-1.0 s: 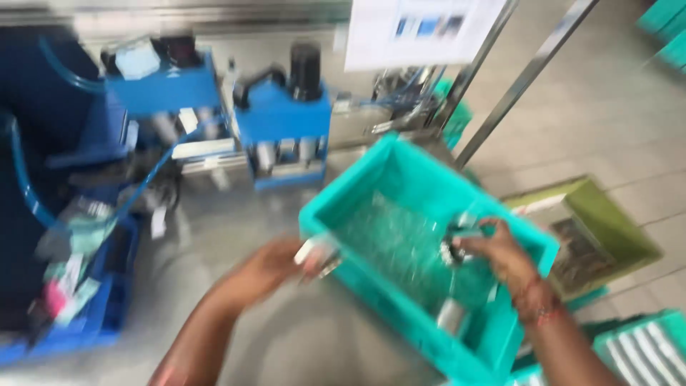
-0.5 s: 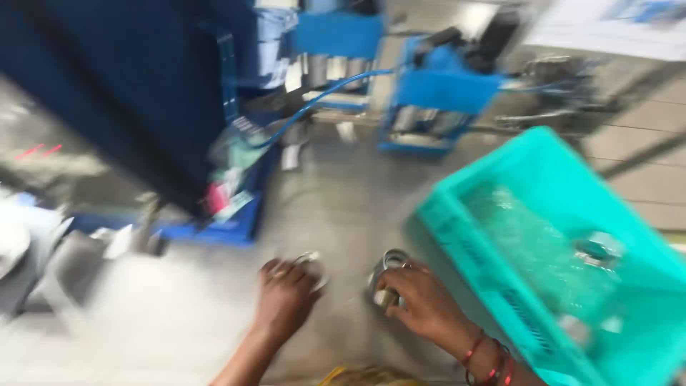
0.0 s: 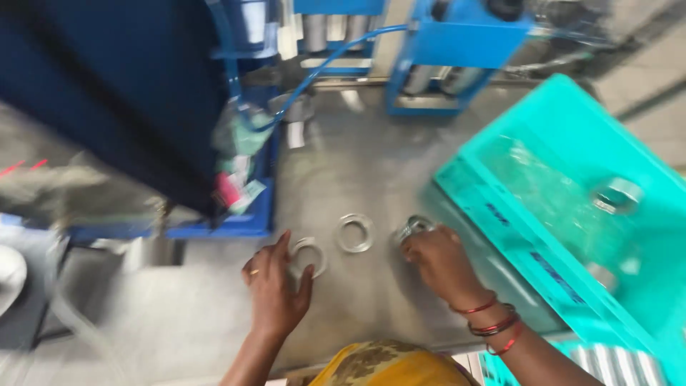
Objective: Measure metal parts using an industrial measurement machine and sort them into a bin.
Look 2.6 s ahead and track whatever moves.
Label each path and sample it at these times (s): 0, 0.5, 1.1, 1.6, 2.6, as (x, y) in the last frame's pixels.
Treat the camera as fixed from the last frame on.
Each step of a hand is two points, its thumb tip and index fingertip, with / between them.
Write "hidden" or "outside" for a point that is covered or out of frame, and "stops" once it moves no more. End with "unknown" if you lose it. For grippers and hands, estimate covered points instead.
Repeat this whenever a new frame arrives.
shiny metal ring: (415, 233) (388, 258) stops
shiny metal ring: (616, 196) (616, 196) (625, 216) (601, 208) (322, 292)
shiny metal ring: (602, 277) (602, 277) outside outside (436, 224)
left hand: (312, 272)/(285, 232) (430, 233)/(435, 208) (621, 216)/(641, 201) (641, 225)/(599, 218) (379, 294)/(388, 261)
right hand: (405, 250)/(402, 248) (598, 254)/(596, 234) outside outside (444, 221)/(445, 207)

